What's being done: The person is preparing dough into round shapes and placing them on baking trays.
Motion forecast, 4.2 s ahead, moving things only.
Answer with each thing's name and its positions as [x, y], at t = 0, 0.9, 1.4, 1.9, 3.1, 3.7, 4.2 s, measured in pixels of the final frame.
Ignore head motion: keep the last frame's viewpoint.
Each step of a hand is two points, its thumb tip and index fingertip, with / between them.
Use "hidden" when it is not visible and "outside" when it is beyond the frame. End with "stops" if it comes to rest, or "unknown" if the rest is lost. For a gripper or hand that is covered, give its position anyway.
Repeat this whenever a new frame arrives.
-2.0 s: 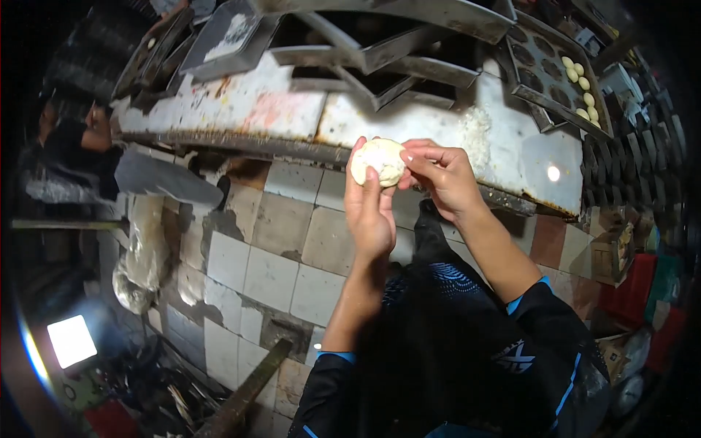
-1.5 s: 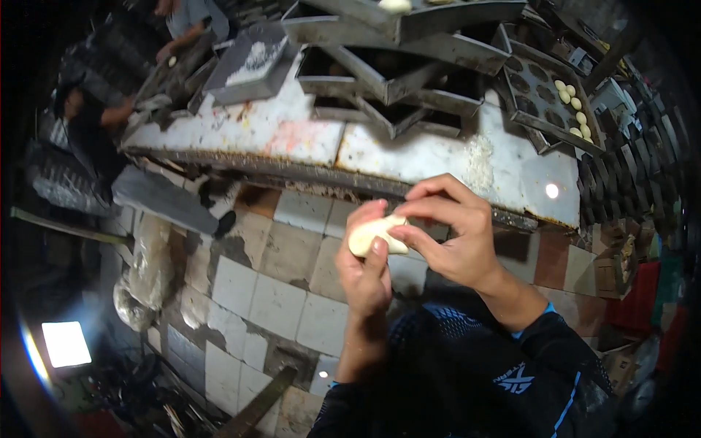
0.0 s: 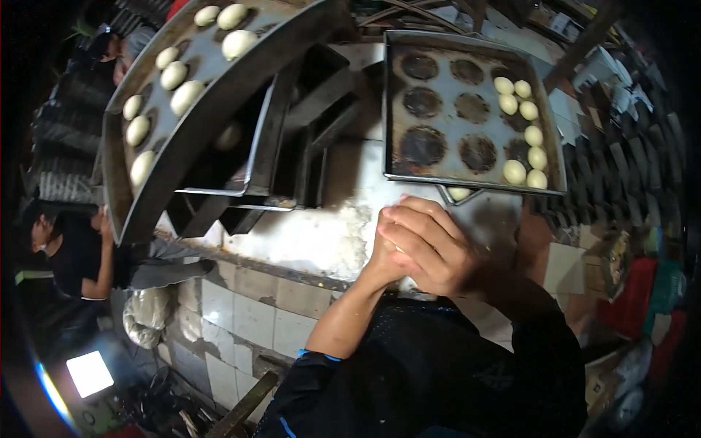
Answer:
metal baking tray with dark round marks: [469, 113] [469, 113] [491, 117] [403, 18] [157, 98] stops
pale dough ball: [400, 245] [125, 88] stops
pale dough ball: [515, 172] [515, 172] [515, 172] [515, 172] [305, 80] [369, 219] [317, 304]
left hand: [434, 237]/[425, 222] [309, 283]/[297, 261] [405, 158]/[398, 131] [105, 301]/[105, 147] [143, 154]/[145, 138] [360, 325]/[266, 239] [292, 418]/[257, 357]
right hand: [404, 248]/[395, 221] [512, 149]/[525, 127] [571, 192]/[564, 190] [667, 277]/[668, 236] [128, 326]/[113, 253] [346, 309]/[343, 260] [276, 388]/[276, 376]

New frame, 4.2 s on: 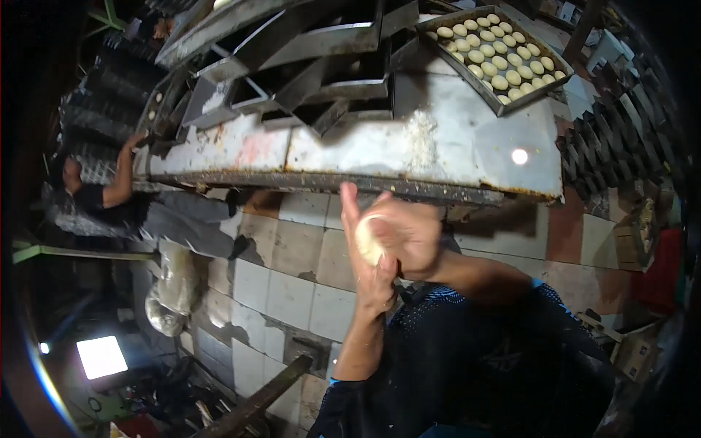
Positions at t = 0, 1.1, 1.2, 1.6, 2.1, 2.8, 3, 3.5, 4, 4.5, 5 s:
pale dough ball: [372, 239] [395, 170] [408, 156] [402, 137] [351, 149] [300, 328] [344, 303] [466, 168] [349, 74] [237, 7] [239, 1]
left hand: [396, 257]/[346, 193] [389, 169]/[389, 161] [402, 152]/[405, 148] [392, 137]/[398, 132] [384, 163]/[329, 147] [333, 322]/[285, 305] [322, 338]/[352, 303] [537, 168]/[497, 137] [384, 45]/[379, 62] [285, 63]/[274, 33] [286, 50]/[270, 46]
right hand: [371, 225]/[369, 216] [435, 151]/[433, 146] [433, 145]/[429, 142] [427, 144]/[411, 125] [363, 162]/[364, 142] [321, 341]/[303, 321] [367, 308]/[357, 281] [495, 167]/[484, 153] [349, 99]/[312, 64] [242, 10]/[226, 5] outside

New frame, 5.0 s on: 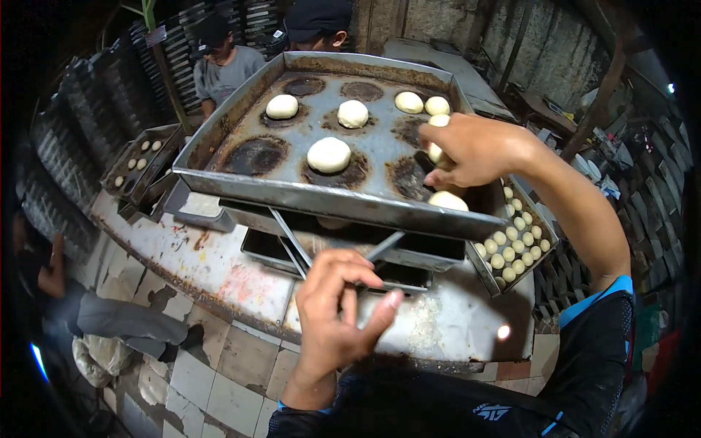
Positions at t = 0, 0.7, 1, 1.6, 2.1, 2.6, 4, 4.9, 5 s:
pale dough ball: [438, 151] [485, 365] [460, 428] outside [395, 379] [416, 346] outside outside outside
left hand: [395, 293]/[376, 279] [484, 372]/[460, 343] [459, 425]/[423, 409] outside/[369, 434] [391, 383]/[379, 361] [410, 344]/[405, 332] outside outside outside
right hand: [441, 176]/[435, 145] [511, 376]/[519, 347] [465, 426]/[457, 413] [369, 428]/[356, 421] [438, 343]/[434, 337] [441, 342]/[440, 341] outside outside outside

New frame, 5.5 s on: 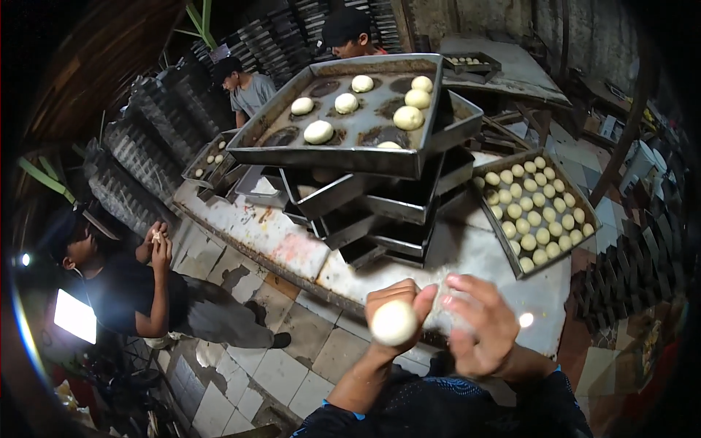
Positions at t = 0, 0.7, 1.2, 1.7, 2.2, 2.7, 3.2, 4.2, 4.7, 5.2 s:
pale dough ball: [393, 323] [251, 116] [271, 136] stops
pale dough ball: [409, 117] [409, 117] [409, 117] [391, 104] [400, 312] [281, 361] [342, 354] [386, 303] [396, 301] [412, 299]
left hand: [432, 301]/[417, 313] [337, 235]/[323, 196] [341, 232]/[335, 206] [345, 234]/[316, 194] [398, 323]/[378, 297] [287, 362]/[300, 355] [329, 355]/[342, 348] [377, 301]/[385, 293] [389, 297]/[395, 287] [401, 297]/[410, 294]
right hand: [428, 337]/[428, 313] [243, 114]/[248, 115] [347, 103]/[344, 91] [393, 112]/[378, 89] [397, 328]/[394, 291] [277, 346]/[277, 333] [411, 327]/[412, 327] [459, 285]/[458, 277] [460, 290]/[458, 286] [424, 298]/[417, 290]

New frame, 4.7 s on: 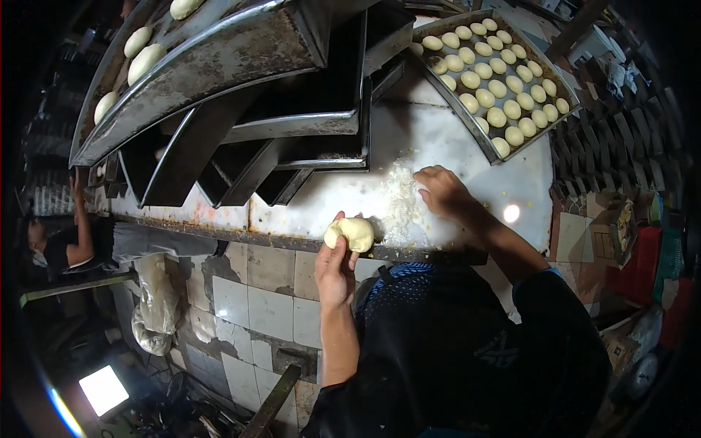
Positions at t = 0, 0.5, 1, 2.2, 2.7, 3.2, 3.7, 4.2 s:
pale dough ball: [349, 233] [369, 221] [288, 283] [364, 355] [377, 334] [286, 173] [217, 11] [217, 11]
pale dough ball: [228, 32] [228, 32] [228, 32] [228, 32] [228, 32] [228, 32] [228, 32] outside
left hand: [339, 235]/[343, 214] [354, 225]/[364, 214] [274, 304]/[273, 277] [351, 393]/[357, 362] [468, 363]/[433, 314] [318, 239]/[301, 191] [249, 273]/[224, 218] [288, 241]/[264, 181]
right hand: [424, 186]/[419, 182] [386, 223]/[373, 214] [311, 292]/[300, 284] [383, 380]/[382, 374] [415, 337]/[405, 331] [208, 288]/[160, 240] [175, 15]/outside unknown

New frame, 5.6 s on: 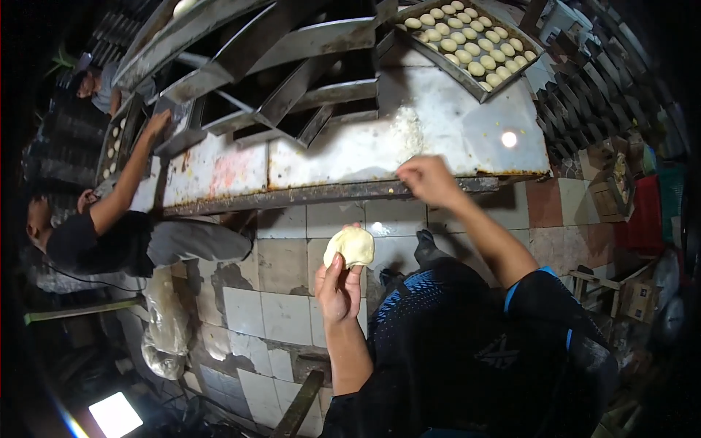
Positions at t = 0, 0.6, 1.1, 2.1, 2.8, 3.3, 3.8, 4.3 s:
pale dough ball: [349, 247] [351, 205] [397, 148] [358, 125] [308, 290] [494, 166] [438, 109] outside
left hand: [334, 255]/[343, 230] [344, 213]/[345, 191] [389, 146]/[391, 142] [382, 143]/[327, 127] [332, 291]/[311, 259] [529, 196]/[472, 114] [459, 103]/[443, 105] [325, 64]/[312, 35]
right hand: [405, 171]/[399, 168] [429, 142]/[425, 139] [429, 134]/[423, 133] [375, 131]/[373, 112] [332, 305]/[323, 276] [506, 186]/[515, 162] [468, 118]/[452, 77] outside

